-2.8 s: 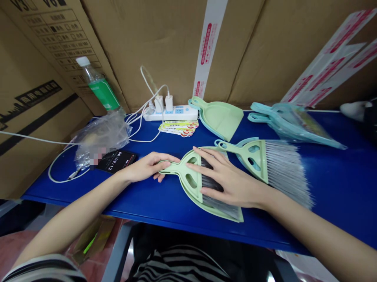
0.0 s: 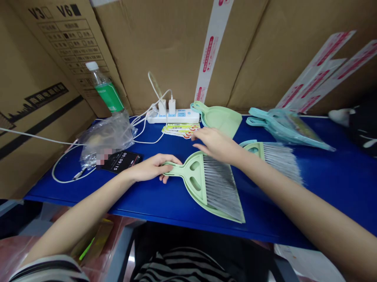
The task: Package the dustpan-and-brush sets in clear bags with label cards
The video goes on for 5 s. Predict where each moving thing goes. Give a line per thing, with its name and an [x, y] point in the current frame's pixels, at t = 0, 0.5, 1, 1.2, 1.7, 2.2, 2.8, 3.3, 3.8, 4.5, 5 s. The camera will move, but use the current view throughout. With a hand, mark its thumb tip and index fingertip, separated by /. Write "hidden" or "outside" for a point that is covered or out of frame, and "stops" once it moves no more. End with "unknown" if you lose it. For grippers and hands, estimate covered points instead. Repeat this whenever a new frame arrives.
yellow label card: hidden hidden hidden hidden [181, 128] [180, 129] [183, 130] [209, 154] [211, 168] [222, 178] [221, 178]
right hand: [196, 143]/[189, 143] [193, 134]/[190, 134] [198, 132]/[196, 129] [199, 133]/[196, 129] [200, 132]/[196, 129] [196, 133]/[194, 136] [204, 134]/[203, 138] [222, 174]/[228, 181] [216, 186]/[200, 159] [218, 191]/[210, 166] [217, 187]/[209, 164]

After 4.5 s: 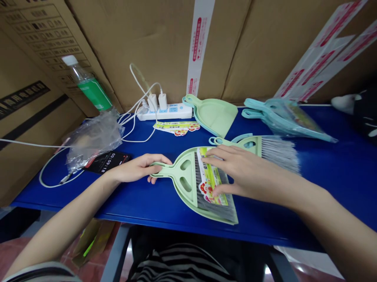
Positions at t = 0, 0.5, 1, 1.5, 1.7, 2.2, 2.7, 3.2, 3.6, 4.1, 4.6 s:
left hand: [169, 170]/[172, 169] [168, 170]/[172, 169] [168, 170]/[172, 169] [168, 170]/[173, 169] [167, 171]/[172, 169] [168, 171]/[172, 170] [168, 171]/[172, 170] [166, 172]/[171, 171] [165, 172]/[172, 171] [163, 171]/[170, 171] [139, 136]/[141, 139]
right hand: [209, 192]/[200, 165] [208, 186]/[199, 163] [205, 176]/[195, 159] [203, 162]/[185, 153] [208, 158]/[185, 153] [207, 157]/[207, 164] [211, 152]/[210, 159] [217, 150]/[212, 158] stops

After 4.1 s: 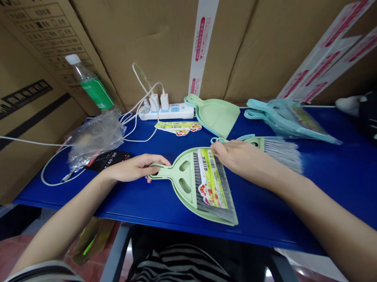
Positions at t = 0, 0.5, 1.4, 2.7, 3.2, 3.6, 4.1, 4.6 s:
clear plastic bag: hidden [95, 138] [92, 140] [120, 145] [120, 151] [121, 153] [124, 165] [128, 170]
left hand: [165, 171]/[172, 171] [141, 135]/[143, 138] [122, 132]/[128, 124] [153, 168]/[156, 171] [152, 184]/[151, 180] [156, 165]/[144, 169] [160, 163]/[143, 174] [156, 159]/[148, 168]
right hand: [221, 151]/[215, 158] [219, 152]/[214, 158] [218, 152]/[214, 158] [216, 149]/[202, 145] [220, 147]/[205, 144] [214, 151]/[201, 146] [210, 151]/[204, 150] [213, 149]/[213, 155]

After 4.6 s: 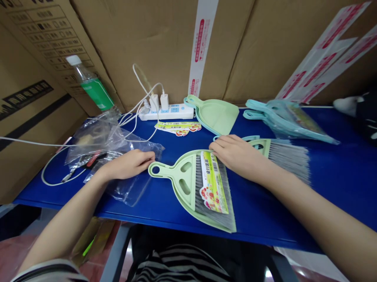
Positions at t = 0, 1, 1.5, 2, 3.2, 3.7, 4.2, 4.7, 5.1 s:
clear plastic bag: [128, 169] [131, 177] stops
right hand: [213, 149]/[213, 155] [211, 148]/[213, 153] [210, 148]/[214, 155] [211, 148]/[213, 155] [213, 149]/[212, 155] [216, 150]/[210, 154] [217, 150]/[210, 156] [215, 151]/[204, 150] [213, 151]/[203, 149]

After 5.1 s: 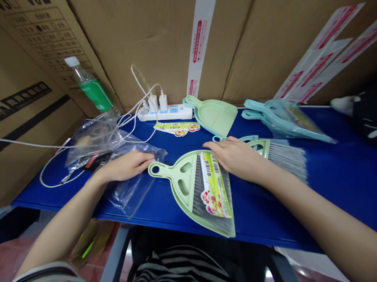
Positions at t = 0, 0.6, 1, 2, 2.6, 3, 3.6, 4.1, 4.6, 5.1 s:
green dustpan and brush set: [195, 186] [196, 186] [198, 187] [185, 190] [178, 192] [179, 192] [182, 188] [183, 187] [185, 186] [191, 181]
yellow label card: [214, 185] [215, 186] [218, 187] [197, 190] [191, 191] [191, 190] [194, 187] [195, 186] [198, 185] [206, 180]
clear plastic bag: [131, 176] [131, 175] [131, 174] [140, 172] [141, 170] [145, 168] [149, 168] [148, 171] [148, 171] [148, 166]
left hand: [156, 161]/[146, 171] [155, 157]/[142, 168] [153, 169]/[152, 166] [154, 155]/[152, 156] [155, 155]/[156, 155] [155, 151]/[155, 151] [159, 154]/[159, 153] [154, 149]/[154, 150] [132, 140]/[137, 137] [130, 140]/[135, 135]
right hand: [212, 151]/[202, 149] [218, 151]/[197, 150] [221, 154]/[203, 155] [210, 161]/[198, 161] [202, 160]/[194, 162] [202, 157]/[196, 161] [203, 157]/[196, 161] [203, 155]/[198, 160] [204, 153]/[199, 159] [210, 147]/[205, 154]

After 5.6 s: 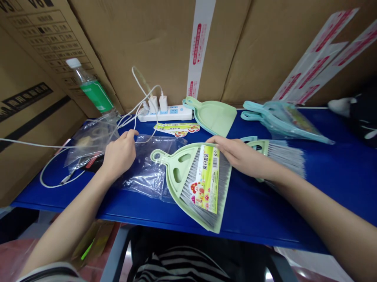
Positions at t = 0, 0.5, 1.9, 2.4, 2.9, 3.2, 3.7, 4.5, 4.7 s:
green dustpan and brush set: [192, 179] [188, 181] [189, 178] [189, 179] [185, 170] [185, 168] stops
yellow label card: [206, 179] [203, 181] [202, 178] [203, 179] [200, 166] [199, 165] [197, 165] [201, 162] [203, 164]
clear plastic bag: [151, 167] [157, 174] [160, 172] [162, 172] [165, 168] [165, 168] [166, 168] [172, 167] [173, 168]
left hand: [131, 142]/[136, 135] [135, 143]/[143, 139] [150, 153]/[150, 140] [153, 156]/[152, 142] [147, 153]/[152, 141] stops
right hand: [211, 145]/[207, 153] [209, 147]/[205, 153] [209, 147]/[205, 152] [208, 147]/[204, 152] [204, 147]/[196, 137] [200, 154]/[198, 132] [198, 158]/[197, 149] [201, 155]/[194, 149] [200, 160]/[190, 148]

